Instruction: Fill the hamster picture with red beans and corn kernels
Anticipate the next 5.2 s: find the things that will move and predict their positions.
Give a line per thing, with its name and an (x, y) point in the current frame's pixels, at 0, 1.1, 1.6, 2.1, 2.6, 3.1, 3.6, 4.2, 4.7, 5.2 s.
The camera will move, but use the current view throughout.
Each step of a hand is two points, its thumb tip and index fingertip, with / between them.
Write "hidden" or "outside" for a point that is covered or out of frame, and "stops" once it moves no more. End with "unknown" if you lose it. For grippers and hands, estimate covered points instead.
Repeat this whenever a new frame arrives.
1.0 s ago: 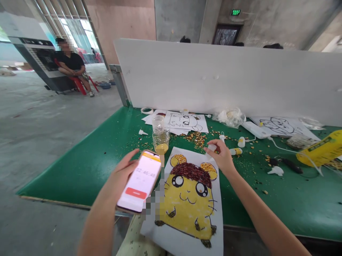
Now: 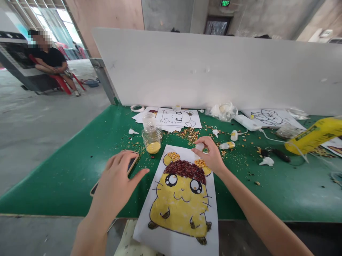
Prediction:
small glue bottle with a yellow label: (200, 147) (191, 156) (189, 157) (195, 158) (193, 159) (191, 159) (191, 159) hidden hidden hidden
left hand: (148, 167)/(140, 156) (177, 159)/(177, 164) (176, 157)/(178, 160) (177, 159)/(181, 157) (181, 166)/(187, 159) (181, 167)/(188, 159) (181, 169)/(187, 161) (181, 171)/(189, 162) stops
right hand: (194, 148)/(196, 145) (189, 158)/(185, 154) (188, 160)/(183, 158) (190, 156)/(187, 157) (189, 158)/(186, 158) (191, 156)/(189, 158) (191, 156)/(189, 157) (188, 160)/(187, 161) (189, 158)/(188, 160) (188, 161)/(186, 162)

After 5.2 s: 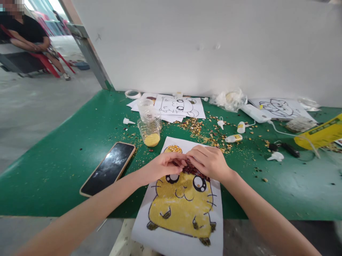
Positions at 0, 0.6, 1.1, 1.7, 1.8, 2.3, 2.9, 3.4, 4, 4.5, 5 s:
small glue bottle with a yellow label: hidden hidden (202, 153) (214, 142) (215, 141) (195, 149) (195, 151) (200, 148) stops
left hand: (184, 172)/(192, 160) (184, 173)/(190, 161) (182, 162)/(178, 169) (177, 151)/(181, 158) (176, 151)/(181, 156) (178, 156)/(171, 162) (177, 155)/(173, 160) (177, 157)/(170, 160) (174, 156)/(175, 152) (171, 151)/(174, 147) (169, 151)/(169, 146)
right hand: (191, 157)/(189, 157) (189, 156)/(188, 159) (195, 149)/(194, 153) (207, 139)/(204, 141) (208, 137)/(205, 138) (194, 152)/(189, 145) (193, 154)/(189, 148) (194, 150)/(193, 144) stops

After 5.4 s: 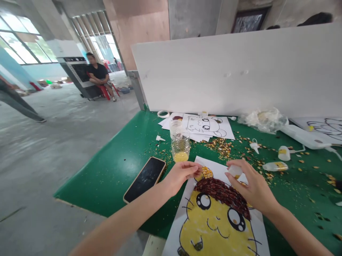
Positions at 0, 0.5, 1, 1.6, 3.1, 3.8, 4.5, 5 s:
small glue bottle with a yellow label: (236, 171) (235, 170) (237, 169) (237, 167) (238, 165) (234, 167) (241, 162) (236, 166)
right hand: (228, 173)/(227, 166) (228, 172)/(227, 165) (230, 171)/(229, 164) (230, 169)/(230, 164) (228, 164)/(230, 166) (225, 166)/(227, 164) (233, 161)/(231, 162) (229, 165)/(228, 163)

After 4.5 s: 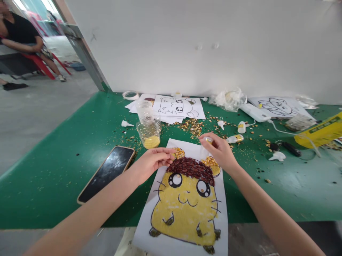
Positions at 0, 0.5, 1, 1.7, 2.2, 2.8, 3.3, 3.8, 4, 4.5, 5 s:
small glue bottle with a yellow label: (208, 140) (204, 144) (202, 148) (206, 142) (207, 148) (207, 141) (205, 138) (205, 140) stops
left hand: (170, 156)/(176, 152) (171, 156)/(176, 152) (171, 157)/(176, 153) (172, 159)/(178, 155) (173, 159)/(178, 155) (172, 159)/(178, 155) (172, 159)/(178, 156) (176, 158)/(177, 159) (178, 162)/(178, 160) (177, 163)/(176, 159) (175, 159)/(179, 153)
right hand: (201, 140)/(199, 141) (197, 145)/(197, 143) (194, 148)/(195, 144) (198, 142)/(198, 143) (205, 138)/(199, 142) (211, 136)/(208, 137) (203, 139)/(209, 136) (205, 141)/(206, 133) (204, 142)/(205, 135) (203, 142)/(204, 136) (205, 138)/(205, 135)

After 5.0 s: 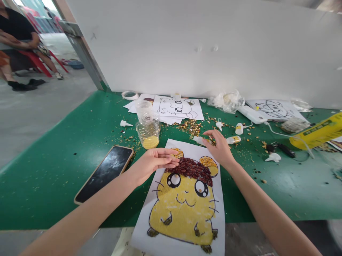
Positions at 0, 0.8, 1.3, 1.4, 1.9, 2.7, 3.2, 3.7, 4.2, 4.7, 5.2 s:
left hand: (174, 159)/(178, 153) (172, 156)/(175, 155) (171, 154)/(174, 153) (170, 154)/(174, 153) (168, 154)/(171, 152) (169, 155)/(173, 151) (171, 158)/(174, 154) (172, 157)/(175, 155) (171, 158)/(175, 155) (171, 157)/(175, 154) (171, 155)/(175, 149)
right hand: (204, 139)/(204, 136) (213, 135)/(210, 137) (249, 122)/(251, 118) (249, 120)/(253, 115) (214, 135)/(212, 136) (197, 158)/(195, 159) (199, 160)/(197, 163) (200, 160)/(197, 163) (195, 159)/(196, 163) (186, 146)/(186, 149) (171, 156)/(168, 154)

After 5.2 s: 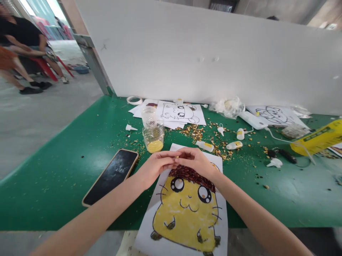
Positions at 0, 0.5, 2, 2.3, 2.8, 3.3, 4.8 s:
small glue bottle with a yellow label: (205, 146) (205, 146) (205, 146) (205, 146) (205, 146) (205, 146) (219, 136)
left hand: (176, 159)/(180, 154) (174, 164)/(187, 150) (173, 165)/(188, 156) (173, 167)/(189, 155) (174, 167)/(190, 156) (175, 167)/(188, 155) (175, 163)/(181, 161)
right hand: (177, 160)/(173, 158) (183, 153)/(182, 159) (190, 153)/(187, 156) (191, 152)/(189, 156) (192, 153)/(188, 155) (194, 150)/(191, 153) (215, 135)/(211, 130)

